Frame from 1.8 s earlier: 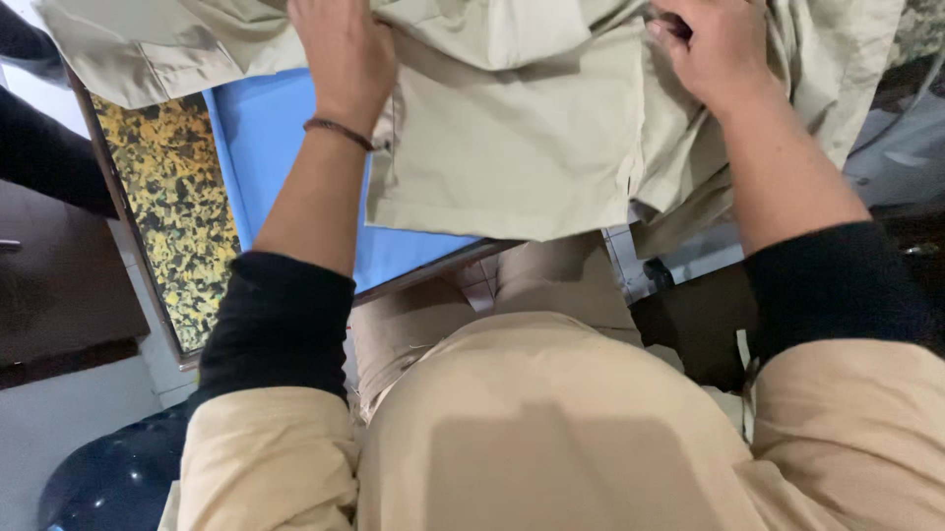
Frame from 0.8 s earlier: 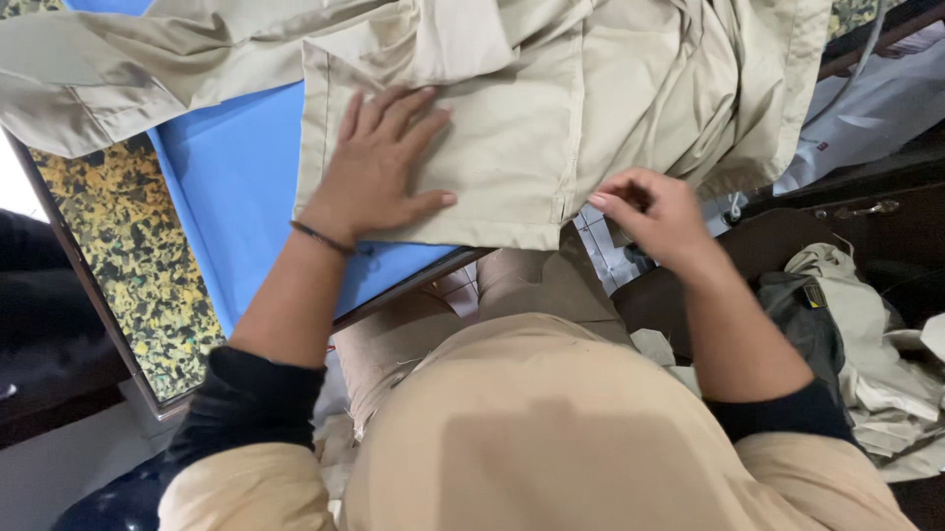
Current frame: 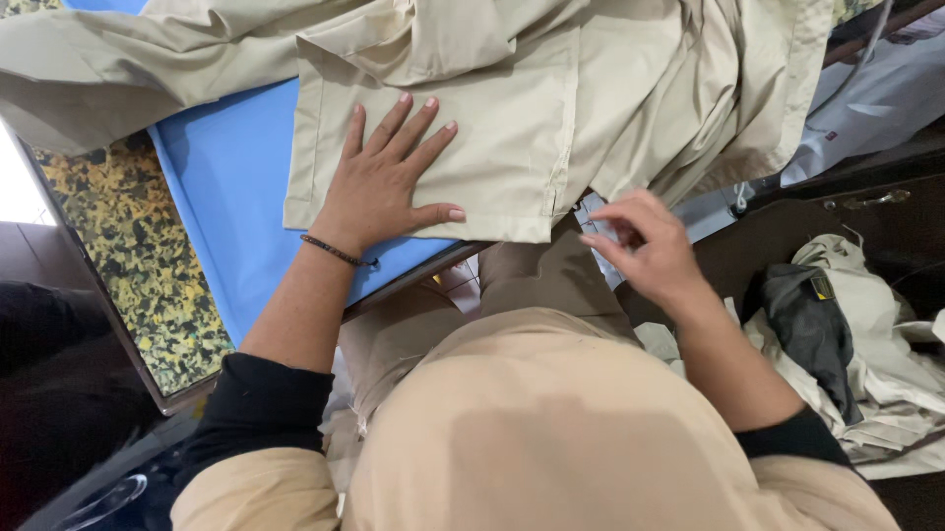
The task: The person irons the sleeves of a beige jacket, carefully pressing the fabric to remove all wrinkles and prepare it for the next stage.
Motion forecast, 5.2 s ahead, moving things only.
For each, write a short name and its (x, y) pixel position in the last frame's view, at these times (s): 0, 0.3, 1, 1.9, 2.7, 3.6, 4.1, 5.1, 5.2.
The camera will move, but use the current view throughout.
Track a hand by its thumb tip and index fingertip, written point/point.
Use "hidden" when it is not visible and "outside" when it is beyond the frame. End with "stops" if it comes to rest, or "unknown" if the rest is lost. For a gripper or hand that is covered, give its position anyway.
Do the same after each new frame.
beige jacket: (524, 74) (517, 75) (529, 72) (522, 82) (524, 79) (527, 84) (525, 80) (497, 74) (497, 80)
small dark thread snips: (626, 233) (549, 237) (606, 180) (585, 223) (586, 231) (583, 229) (556, 225) (551, 250) (560, 257)
left hand: (463, 217)/(453, 125) (462, 217)/(451, 126) (460, 211)/(451, 125) (461, 212)/(451, 127) (532, 211)/(519, 210) (530, 206)/(524, 205) (531, 207)/(523, 203) (302, 226)/(281, 230) (300, 246)/(284, 240)
right hand: (583, 241)/(594, 228) (519, 217)/(524, 213) (583, 168)/(587, 150) (551, 214)/(548, 220) (546, 235)/(555, 235) (559, 238)/(565, 206) (539, 230)/(543, 216) (542, 243)/(525, 236) (545, 261)/(531, 253)

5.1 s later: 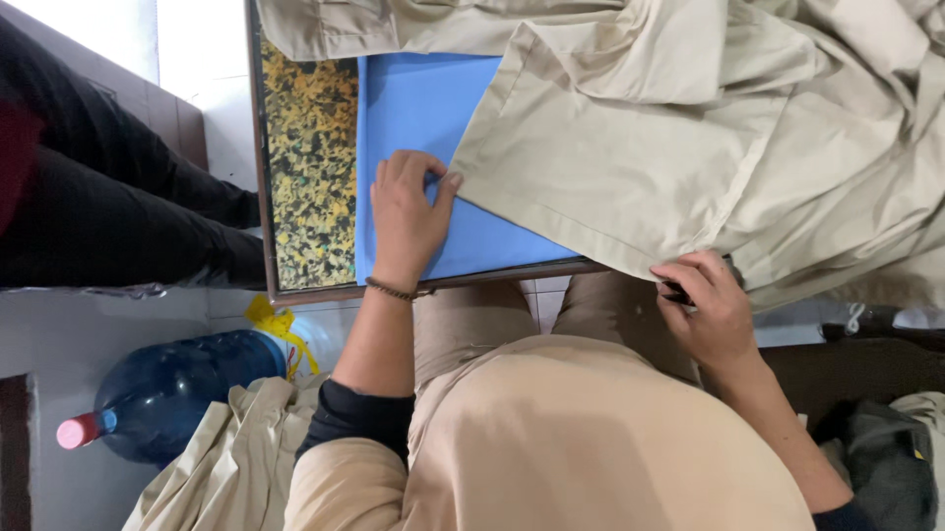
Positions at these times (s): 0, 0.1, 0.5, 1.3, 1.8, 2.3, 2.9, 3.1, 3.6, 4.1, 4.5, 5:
beige jacket: (709, 111) (708, 117) (710, 131) (641, 129) (612, 129) (635, 124) (605, 117) (602, 122) (606, 100) (589, 94) (598, 98) (603, 97)
small dark thread snips: (675, 294) (684, 303) (755, 264) (851, 205) outside (883, 119) (893, 135) (875, 276) (816, 229) (805, 183) (690, 233) (747, 258)
left hand: (460, 184)/(442, 180) (455, 200)/(443, 191) (522, 191)/(526, 183) (375, 92)/(387, 39) (465, 155)/(504, 125) (520, 98)/(556, 79) (608, 194)/(599, 99) (607, 179)/(600, 93) (580, 88)/(587, 27) (573, 119)/(574, 35) (632, 201)/(673, 156) (653, 250)/(668, 186)
right hand: (667, 284)/(656, 271) (665, 301)/(657, 288) (704, 259)/(707, 249) (835, 177)/(834, 172) (934, 47)/outside (817, 116)/(819, 115) (819, 145)/(817, 162) (820, 287)/(826, 313) (783, 218)/(795, 188) (788, 178)/(796, 159) (669, 225)/(671, 214) (706, 250)/(697, 264)

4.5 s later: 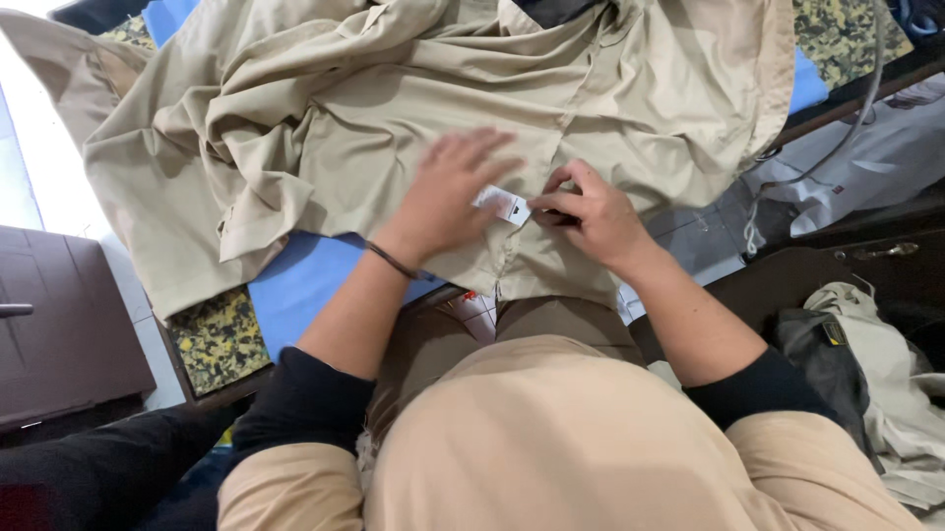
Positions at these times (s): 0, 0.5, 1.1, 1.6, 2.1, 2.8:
beige jacket: (436, 125) (437, 124) (434, 124) (431, 122) (427, 117) (420, 113)
small dark thread snips: (555, 215) (604, 222) (577, 233) (556, 242) (603, 239) (598, 232)
left hand: (498, 204)/(515, 155) (529, 241)/(521, 182) (482, 285)/(452, 170) (437, 256)/(422, 232) (438, 206)/(432, 197) (354, 167)/(373, 180)
right hand: (537, 215)/(534, 204) (570, 227)/(568, 241) (555, 276)/(558, 297) (538, 233)/(535, 229) (567, 242)/(571, 257) (564, 237)/(569, 249)

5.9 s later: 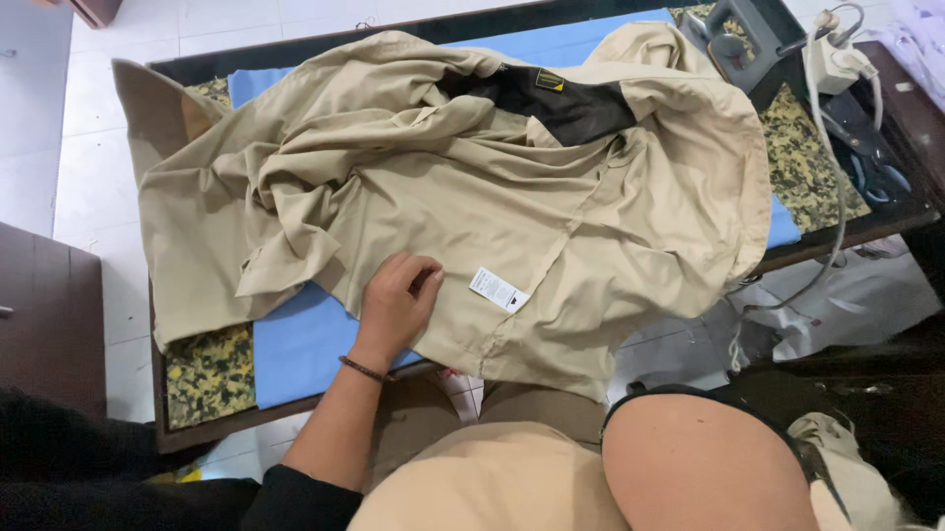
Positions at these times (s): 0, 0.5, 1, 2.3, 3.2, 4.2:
beige jacket: (443, 207) (443, 207) (443, 207) (438, 215) (424, 182) (428, 185)
small dark thread snips: hidden hidden (740, 458) (698, 177) (512, 329) (546, 262)
left hand: (441, 272)/(437, 270) (445, 272)/(440, 269) (435, 274)/(435, 273) (447, 305)/(434, 239) (391, 273)/(399, 255) (408, 290)/(400, 287)

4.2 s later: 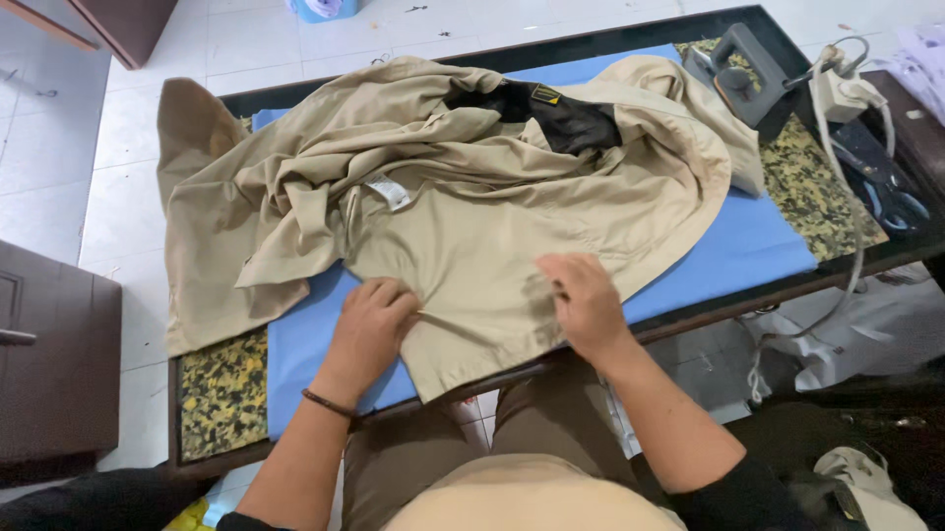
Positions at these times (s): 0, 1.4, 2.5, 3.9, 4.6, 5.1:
beige jacket: (443, 214) (415, 249) (407, 240) (381, 247) (398, 244) (363, 242)
small dark thread snips: (558, 289) (516, 314) hidden (523, 165) (504, 218) (824, 275)
left hand: (421, 316)/(413, 313) (514, 290)/(473, 241) (286, 290)/(303, 280) (304, 299)/(306, 287) (294, 298)/(301, 289) (192, 300)/(220, 328)
right hand: (564, 281)/(538, 263) (511, 326)/(499, 313) (591, 204)/(571, 199) (490, 167)/(487, 169) (495, 218)/(497, 218) (784, 266)/(785, 253)

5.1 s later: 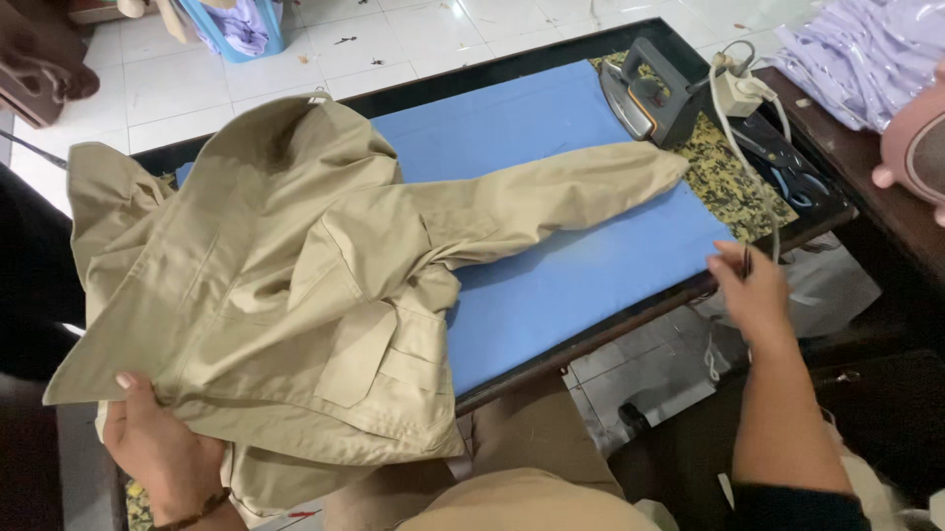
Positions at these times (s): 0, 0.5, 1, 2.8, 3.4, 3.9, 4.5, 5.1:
beige jacket: (310, 288) (215, 316) (161, 302) (50, 467) (212, 274) (323, 307) (325, 310) (305, 318)
small dark thread snips: (746, 265) (613, 195) (710, 184) (603, 255) (789, 197) (748, 206) (622, 247) (627, 237)
left hand: (126, 376)/(160, 401) outside outside outside unknown
right hand: (711, 262)/(710, 249) (587, 215)/(607, 191) (662, 176)/(689, 182) (563, 281)/(557, 241) (756, 185)/(760, 192) (720, 190)/(740, 198) (599, 250)/(611, 238) (594, 240)/(607, 232)

